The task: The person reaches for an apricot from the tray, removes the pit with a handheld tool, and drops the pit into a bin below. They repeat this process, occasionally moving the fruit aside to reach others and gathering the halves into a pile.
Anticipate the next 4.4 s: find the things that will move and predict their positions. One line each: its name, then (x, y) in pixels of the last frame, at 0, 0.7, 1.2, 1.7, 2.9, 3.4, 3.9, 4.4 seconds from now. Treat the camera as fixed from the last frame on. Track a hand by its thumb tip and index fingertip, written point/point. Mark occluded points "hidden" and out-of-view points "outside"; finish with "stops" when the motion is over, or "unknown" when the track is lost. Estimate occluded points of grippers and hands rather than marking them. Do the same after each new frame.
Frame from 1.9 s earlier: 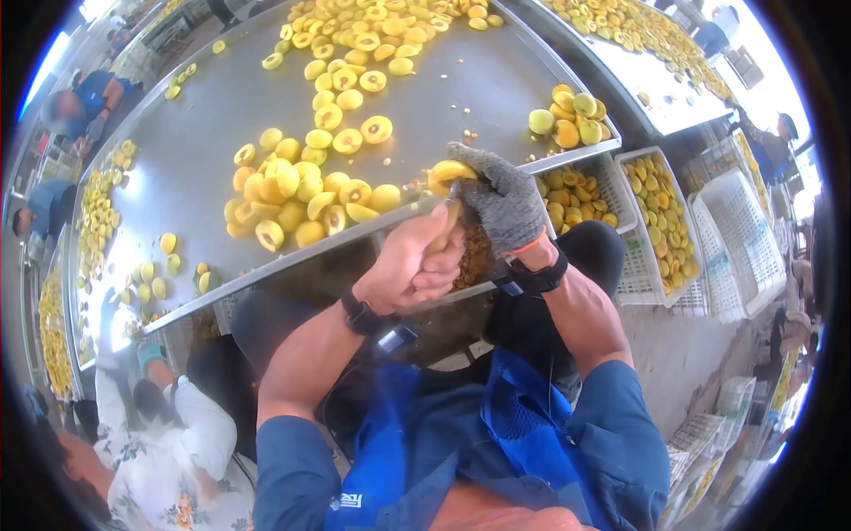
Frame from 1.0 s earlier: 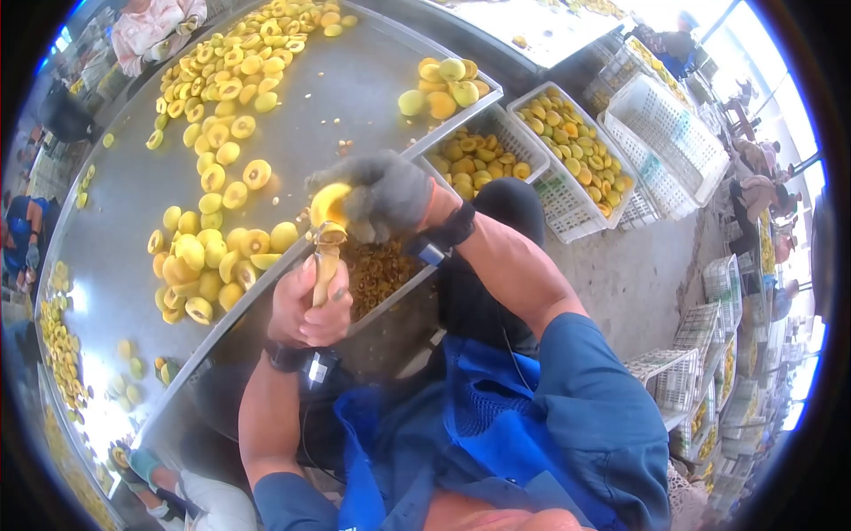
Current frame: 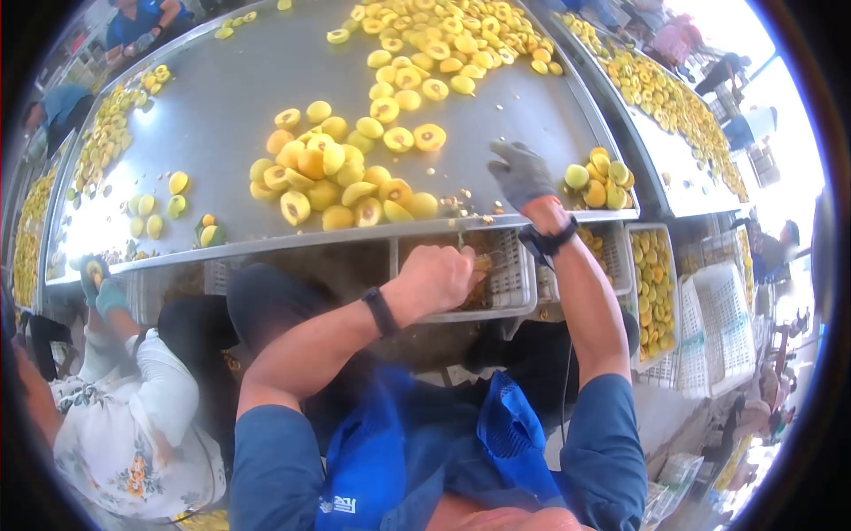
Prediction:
wooden-handled pitting tool: (475, 267) (443, 223) (467, 214) (472, 221) (470, 216) (470, 225) (467, 225) (473, 219)
yellow apricot half: (429, 137) (462, 144) (501, 182) (520, 183) (505, 194) (508, 194) (500, 197) (486, 198)
left hand: (480, 278)/(459, 268) (454, 232)/(430, 237) (478, 225)/(460, 232) (483, 232)/(467, 232) (477, 228)/(469, 244) (479, 233)/(469, 247) (474, 238)/(465, 248) (473, 230)/(467, 252)
right hand: (492, 163)/(495, 147) (460, 158)/(460, 124) (496, 201)/(514, 160) (518, 205)/(516, 161) (506, 215)/(526, 176) (515, 209)/(514, 174) (492, 212)/(498, 177) (484, 211)/(497, 175)

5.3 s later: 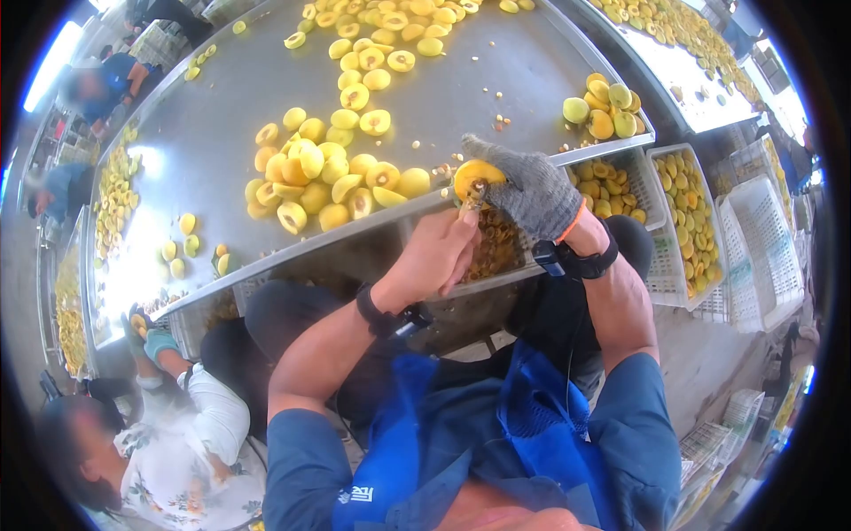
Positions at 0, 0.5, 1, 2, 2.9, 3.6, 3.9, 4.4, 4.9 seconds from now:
wooden-handled pitting tool: (469, 207) (471, 214) (458, 242) (462, 241) (462, 224) (464, 226) (460, 223) (452, 245) (455, 234)
yellow apricot half: (477, 179) (478, 188) (480, 203) (478, 209) (473, 199) (467, 209) (470, 203) (466, 202) (462, 202)
left hand: (473, 212)/(475, 248) (473, 214)/(472, 256) (464, 221)/(457, 268) (464, 232)/(459, 273) (463, 223)/(464, 250) (466, 229)/(457, 269) (467, 225)/(462, 266) (451, 220)/(457, 266) (456, 223)/(458, 268)
right hand: (484, 186)/(470, 142) (487, 194)/(468, 154) (489, 206)/(462, 176) (485, 220)/(465, 176) (477, 209)/(461, 166) (479, 222)/(457, 186) (476, 219)/(462, 173) (474, 216)/(459, 174) (471, 215)/(454, 177)

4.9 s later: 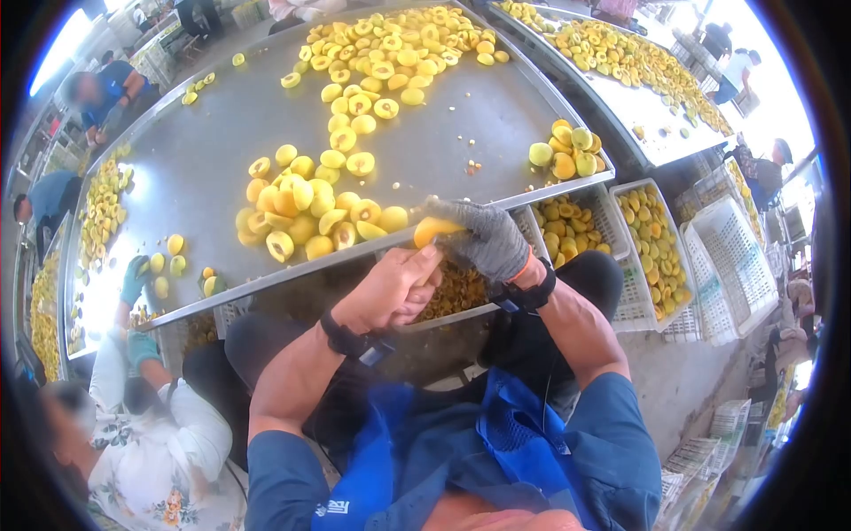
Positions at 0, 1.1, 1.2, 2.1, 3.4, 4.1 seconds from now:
wooden-handled pitting tool: (432, 255) (427, 263) (439, 250) (456, 282) (417, 229) (422, 221)
yellow apricot half: (437, 230) (442, 207) (453, 201) hidden hidden hidden
yellow apricot half: (364, 211) (364, 211) (364, 211) (364, 211) (431, 200) (429, 198)
left hand: (433, 245)/(435, 286) (421, 240)/(431, 283) (434, 251)/(434, 286) (454, 298)/(435, 293) (422, 238)/(406, 251) (430, 232)/(416, 242)
right hand: (445, 242)/(432, 208) (452, 208)/(446, 186) (464, 197)/(457, 182) (574, 212)/(580, 201) (434, 210)/(431, 186) (440, 209)/(440, 177)

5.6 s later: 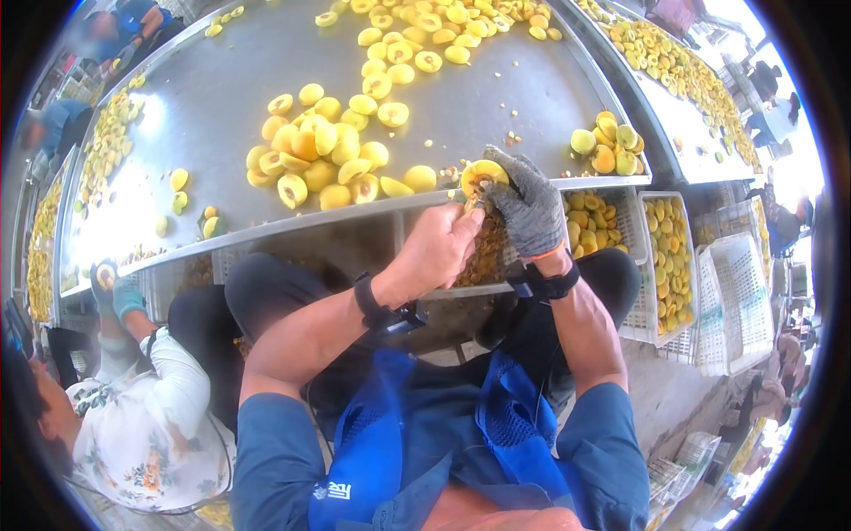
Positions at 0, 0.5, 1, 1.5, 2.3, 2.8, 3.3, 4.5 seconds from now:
wooden-handled pitting tool: (471, 204) (470, 202) (472, 206) (471, 208) (483, 221) (476, 223) (478, 226) hidden
yellow apricot half: (484, 178) (481, 179) (484, 181) (486, 182) (494, 189) (495, 175) (514, 171) hidden
left hand: (480, 213)/(478, 237) (476, 210)/(469, 236) (484, 216)/(469, 243) (480, 218)/(470, 245) (481, 215)/(480, 253) (472, 204)/(487, 242) (479, 221)/(482, 255) (454, 293)/(446, 291)
right hand: (487, 186)/(491, 154) (485, 187)/(480, 161) (486, 189)/(487, 159) (486, 193)/(490, 153) (493, 198)/(491, 158) (489, 188)/(499, 149) (512, 183)/(520, 149) (415, 179)/(402, 168)

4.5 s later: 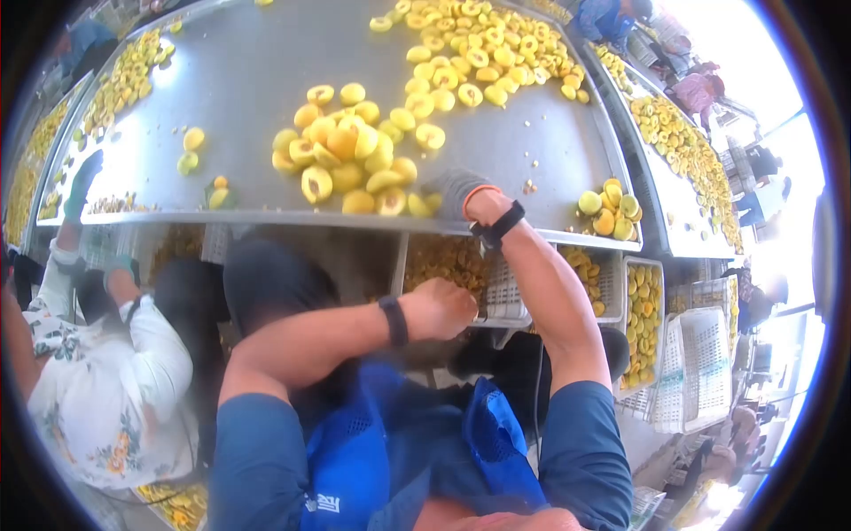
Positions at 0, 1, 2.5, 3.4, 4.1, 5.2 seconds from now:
wooden-handled pitting tool: hidden (498, 230) (516, 245) (513, 257) (525, 256) (480, 276)
yellow apricot half: (433, 200) (531, 211) (547, 226) (547, 240) (546, 234) hidden
left hand: (461, 319)/(453, 316) (504, 239)/(493, 261) (522, 250)/(510, 281) (522, 264)/(504, 282) (529, 254)/(517, 288) (476, 288)/(458, 277)
right hand: (438, 204)/(427, 191) (521, 223)/(533, 190) (528, 233)/(535, 201) (530, 245)/(532, 210) (530, 241)/(535, 205) (586, 262)/(589, 260)

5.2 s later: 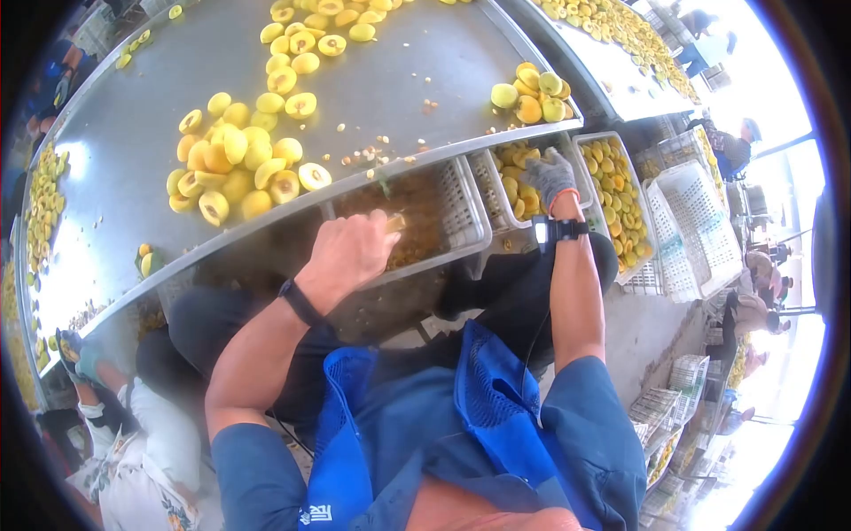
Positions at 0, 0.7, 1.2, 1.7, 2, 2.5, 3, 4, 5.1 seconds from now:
wooden-handled pitting tool: (394, 223) (393, 224) (392, 226) (367, 167) (374, 165) (390, 182) (402, 192) (397, 211) hidden
yellow apricot half: (315, 177) (314, 170) (378, 119) (387, 134) (385, 138) (400, 151) (407, 161) (432, 140) hidden
left hand: (394, 237)/(372, 234) (394, 282)/(388, 279) (387, 235)/(370, 237) (377, 177)/(368, 192) (388, 173)/(378, 188) (398, 188)/(398, 225) (411, 192)/(408, 231) (403, 230)/(387, 228) (370, 252)/(369, 254)
right hand: (525, 158)/(530, 155) (312, 172)/(302, 155) (375, 138)/(377, 95) (392, 144)/(394, 109) (391, 145)/(395, 115) (407, 159)/(399, 128) (412, 164)/(401, 133) (439, 141)/(433, 131) (281, 191)/(289, 176)

